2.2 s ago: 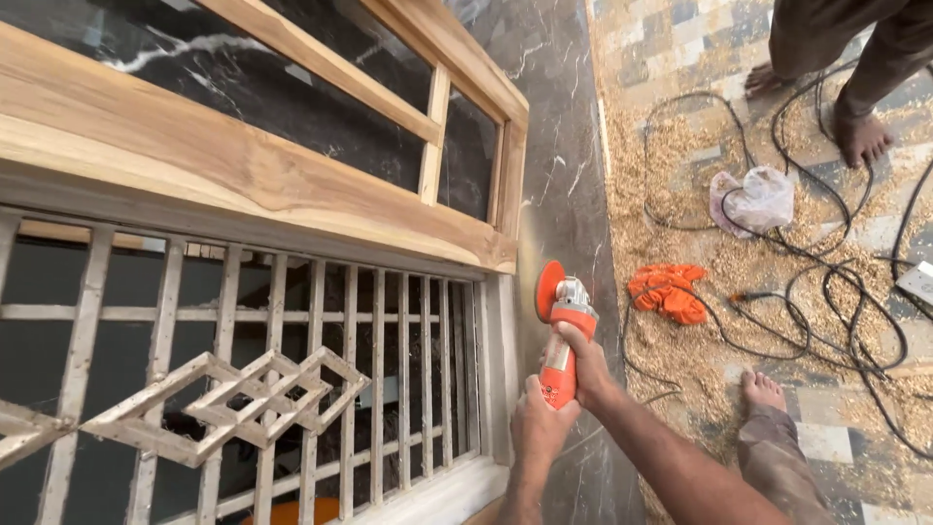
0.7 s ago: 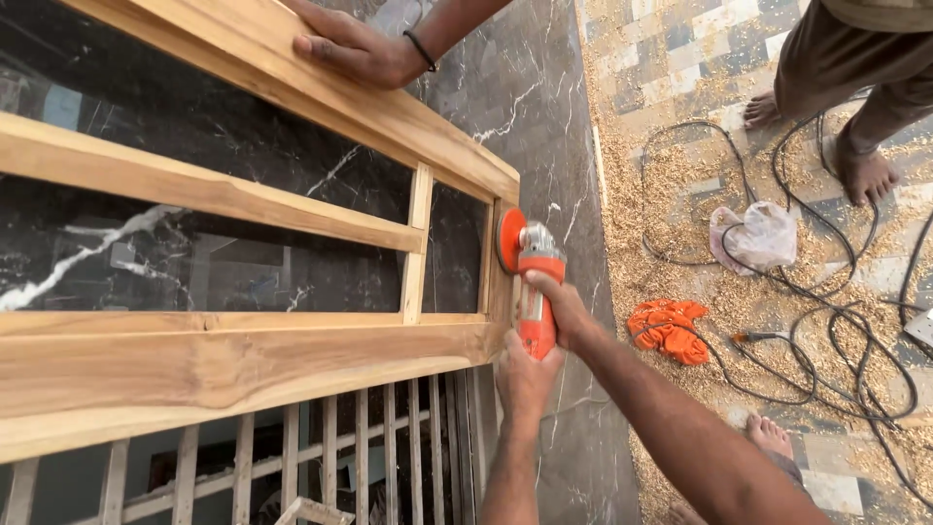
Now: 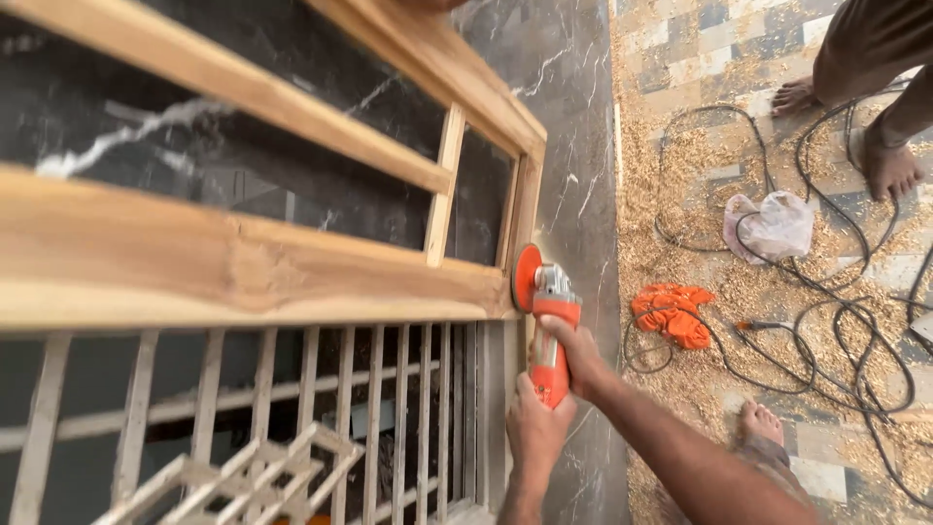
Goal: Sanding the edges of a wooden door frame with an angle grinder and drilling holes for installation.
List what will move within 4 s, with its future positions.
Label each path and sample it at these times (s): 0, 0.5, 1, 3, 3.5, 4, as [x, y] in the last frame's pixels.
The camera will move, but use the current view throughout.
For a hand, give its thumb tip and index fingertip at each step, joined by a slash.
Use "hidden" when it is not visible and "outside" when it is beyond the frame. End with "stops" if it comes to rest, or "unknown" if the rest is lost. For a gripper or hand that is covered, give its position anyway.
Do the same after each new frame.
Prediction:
orange angle grinder with sanding disc: [551, 318] [550, 399] [511, 380] hidden hidden hidden
hinged wooden shutter frame: [299, 131] [299, 131] [299, 131] outside [281, 375] outside
left hand: [566, 393]/[535, 380] [564, 485]/[521, 456] [530, 478]/[495, 457] outside outside/[519, 516] outside
right hand: [546, 321]/[538, 328] [544, 407]/[536, 409] [502, 395]/[498, 393] unknown

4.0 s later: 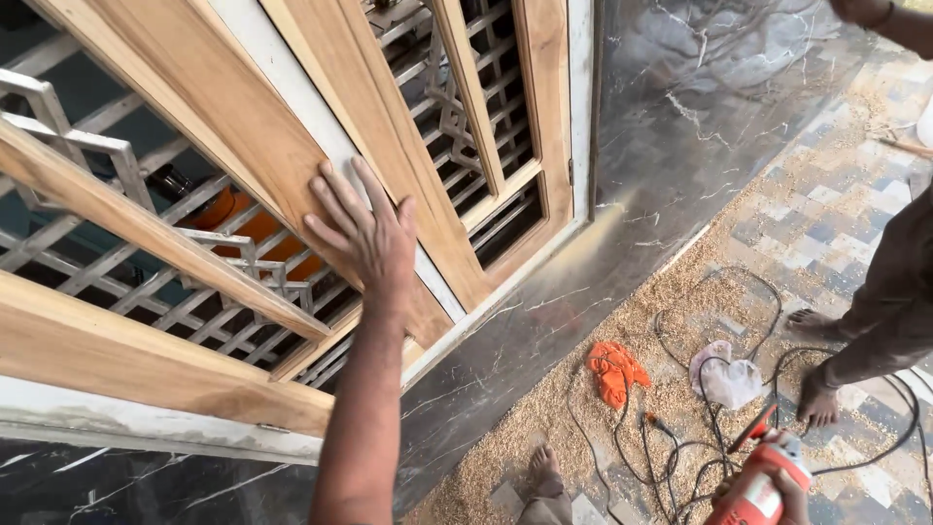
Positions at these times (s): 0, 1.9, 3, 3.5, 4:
orange angle grinder with sanding disc: hidden hidden hidden [579, 191] [573, 113]
hinged wooden shutter frame: [459, 124] [589, 43] outside stops
left hand: [415, 195]/[349, 162] [619, 199]/[573, 153] unknown

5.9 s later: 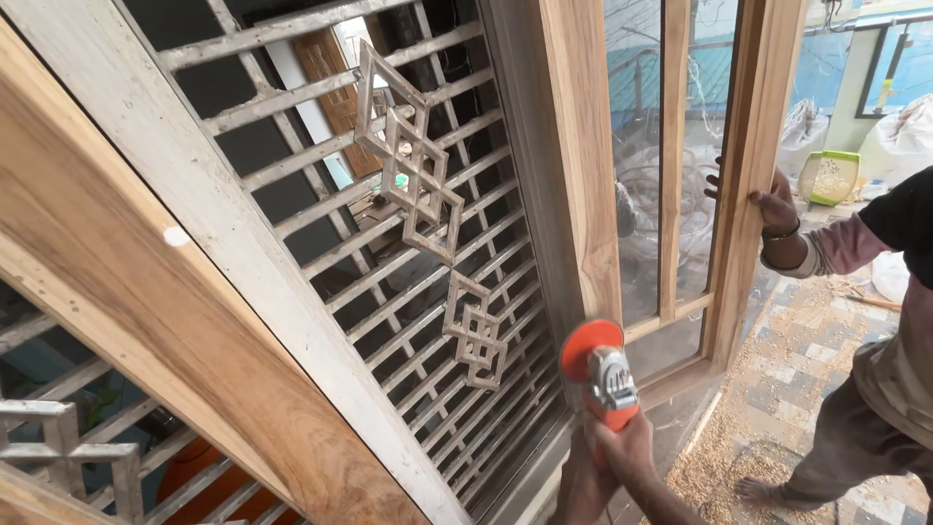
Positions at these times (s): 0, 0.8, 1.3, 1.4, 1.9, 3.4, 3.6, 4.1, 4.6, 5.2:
orange angle grinder with sanding disc: [608, 385] [599, 94] [609, 304] [606, 334] [612, 392] [605, 238] [601, 278] [603, 393] [606, 406] [594, 309]
left hand: [638, 449]/[606, 414] [635, 223]/[574, 189] [636, 383]/[604, 340] [633, 413]/[588, 366] [629, 467]/[580, 423] [624, 334]/[576, 297] [619, 364]/[575, 332] [608, 462]/[569, 426] [606, 491]/[570, 451] [612, 399]/[567, 358]
right hand: [589, 418]/[608, 398] [574, 139]/[586, 132] [591, 333]/[598, 311] [590, 365]/[599, 345] [591, 415]/[603, 399] [585, 266]/[591, 261] [581, 303]/[589, 292] [581, 419]/[589, 402] [583, 431]/[597, 418] [574, 340]/[586, 323]

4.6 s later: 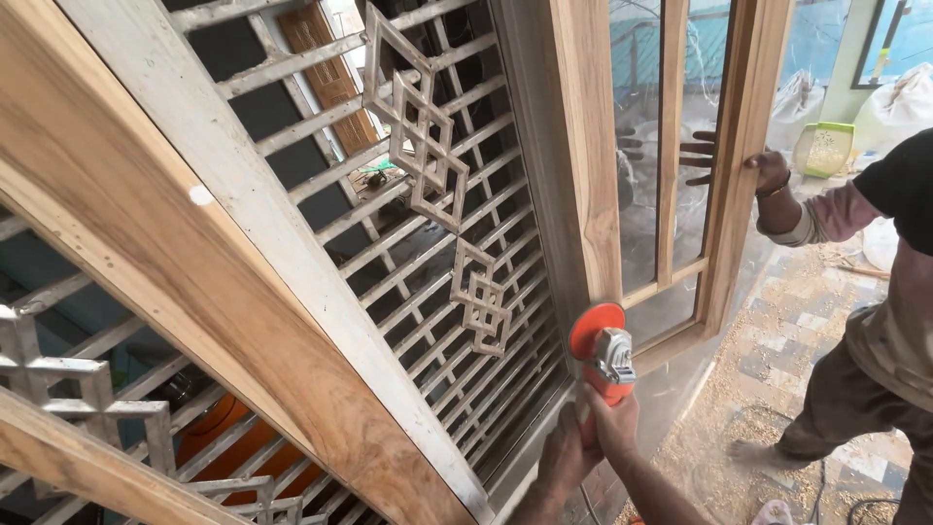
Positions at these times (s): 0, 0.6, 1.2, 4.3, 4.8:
orange angle grinder with sanding disc: [609, 363] [599, 267] outside hidden hidden
hinged wooden shutter frame: [668, 163] [668, 163] [668, 163] [566, 218] [537, 222]
left hand: [610, 442]/[575, 407] [617, 351]/[573, 315] [618, 81]/[590, 40] [530, 343]/[457, 332] [442, 329]/[476, 238]
right hand: [587, 387]/[600, 375] [580, 296]/[591, 281] outside unknown

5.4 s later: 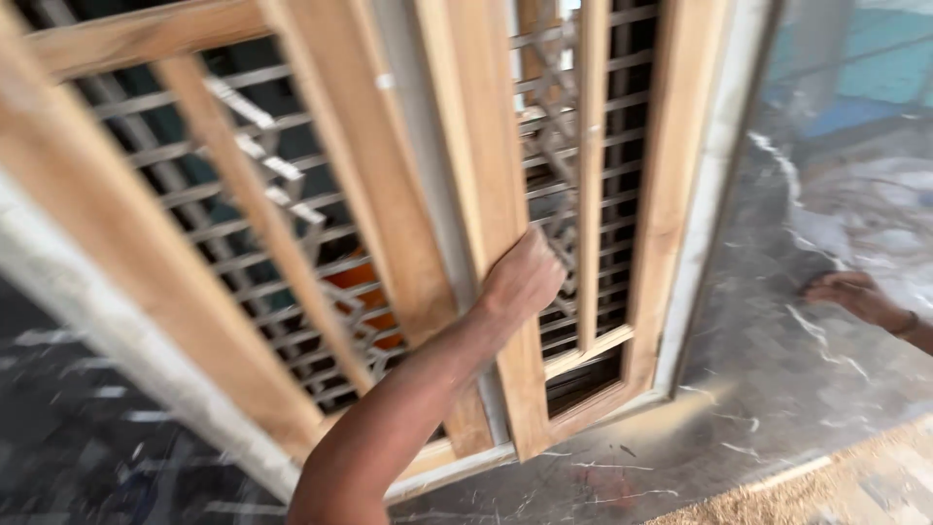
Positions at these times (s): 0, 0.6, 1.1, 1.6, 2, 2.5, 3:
hinged wooden shutter frame: [583, 204] [562, 204] [571, 255] [576, 270] [577, 295] [564, 302] [547, 264]
left hand: [544, 260]/[526, 262] [526, 259]/[511, 269] [543, 266]/[508, 274] [542, 262]/[506, 276] [551, 260]/[510, 269] [536, 272]/[503, 270] [575, 402]/[570, 381]
right hand: outside/[906, 399] outside/[890, 523] outside outside outside outside outside

